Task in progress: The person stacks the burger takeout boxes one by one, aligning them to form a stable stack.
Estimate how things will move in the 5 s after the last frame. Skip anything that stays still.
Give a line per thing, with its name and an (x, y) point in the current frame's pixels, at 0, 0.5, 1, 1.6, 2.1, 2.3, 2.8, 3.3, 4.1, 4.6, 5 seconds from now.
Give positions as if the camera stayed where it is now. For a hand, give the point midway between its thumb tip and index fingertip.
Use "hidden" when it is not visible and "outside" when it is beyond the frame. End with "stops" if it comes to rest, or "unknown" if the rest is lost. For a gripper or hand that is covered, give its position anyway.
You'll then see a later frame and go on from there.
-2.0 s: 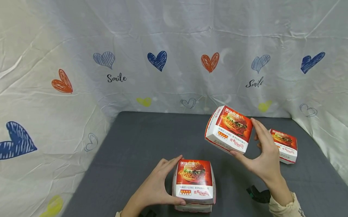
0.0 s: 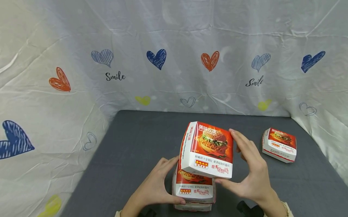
red and white burger box: (207, 150) (202, 158) (202, 162) (199, 166) (197, 171) stops
left hand: (174, 174) (174, 174) (175, 176) (175, 176) (176, 177) (176, 177) (176, 177) (170, 173) (175, 165) stops
right hand: (213, 153) (206, 159) (206, 163) (200, 167) (196, 167) (196, 168) stops

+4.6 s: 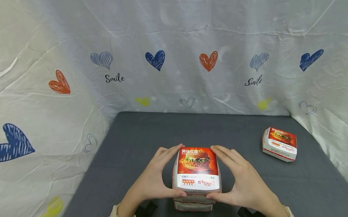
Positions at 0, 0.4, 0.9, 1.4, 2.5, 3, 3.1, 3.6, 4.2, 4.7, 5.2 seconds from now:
right hand: (196, 168) (198, 169) (211, 160) (226, 150) (253, 140) (270, 139) (272, 140) (275, 142) (273, 141) (272, 140) (270, 141)

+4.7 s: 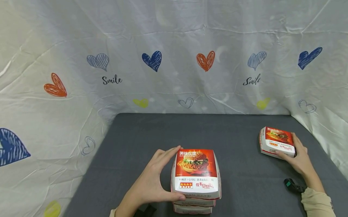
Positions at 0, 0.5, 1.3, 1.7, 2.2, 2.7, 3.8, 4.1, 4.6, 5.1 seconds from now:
red and white burger box: (277, 143) (275, 144) (273, 143) (273, 144) (274, 141) (274, 135) (273, 128) (272, 126) (272, 123) (270, 122)
right hand: (272, 140) (270, 141) (269, 141) (269, 140) (269, 138) (270, 133) (269, 127) (269, 125) (270, 124) (267, 123)

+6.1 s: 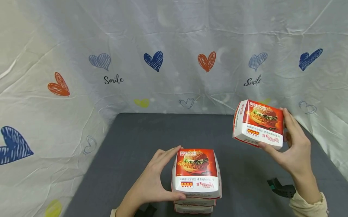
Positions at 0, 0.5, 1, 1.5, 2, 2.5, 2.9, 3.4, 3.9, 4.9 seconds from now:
red and white burger box: (258, 124) (252, 125) (248, 125) (243, 127) (234, 131) (224, 137) (218, 141) (209, 150) (204, 154) (201, 162)
right hand: (256, 124) (251, 125) (248, 127) (242, 128) (234, 131) (225, 136) (218, 138) (210, 146) (204, 149) (198, 157)

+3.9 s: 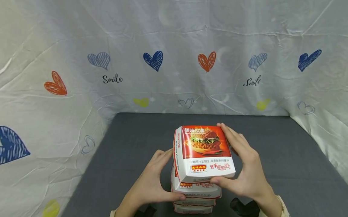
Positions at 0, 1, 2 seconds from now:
red and white burger box: (203, 154) (200, 162) (199, 162)
right hand: (204, 149) (197, 157) (196, 158)

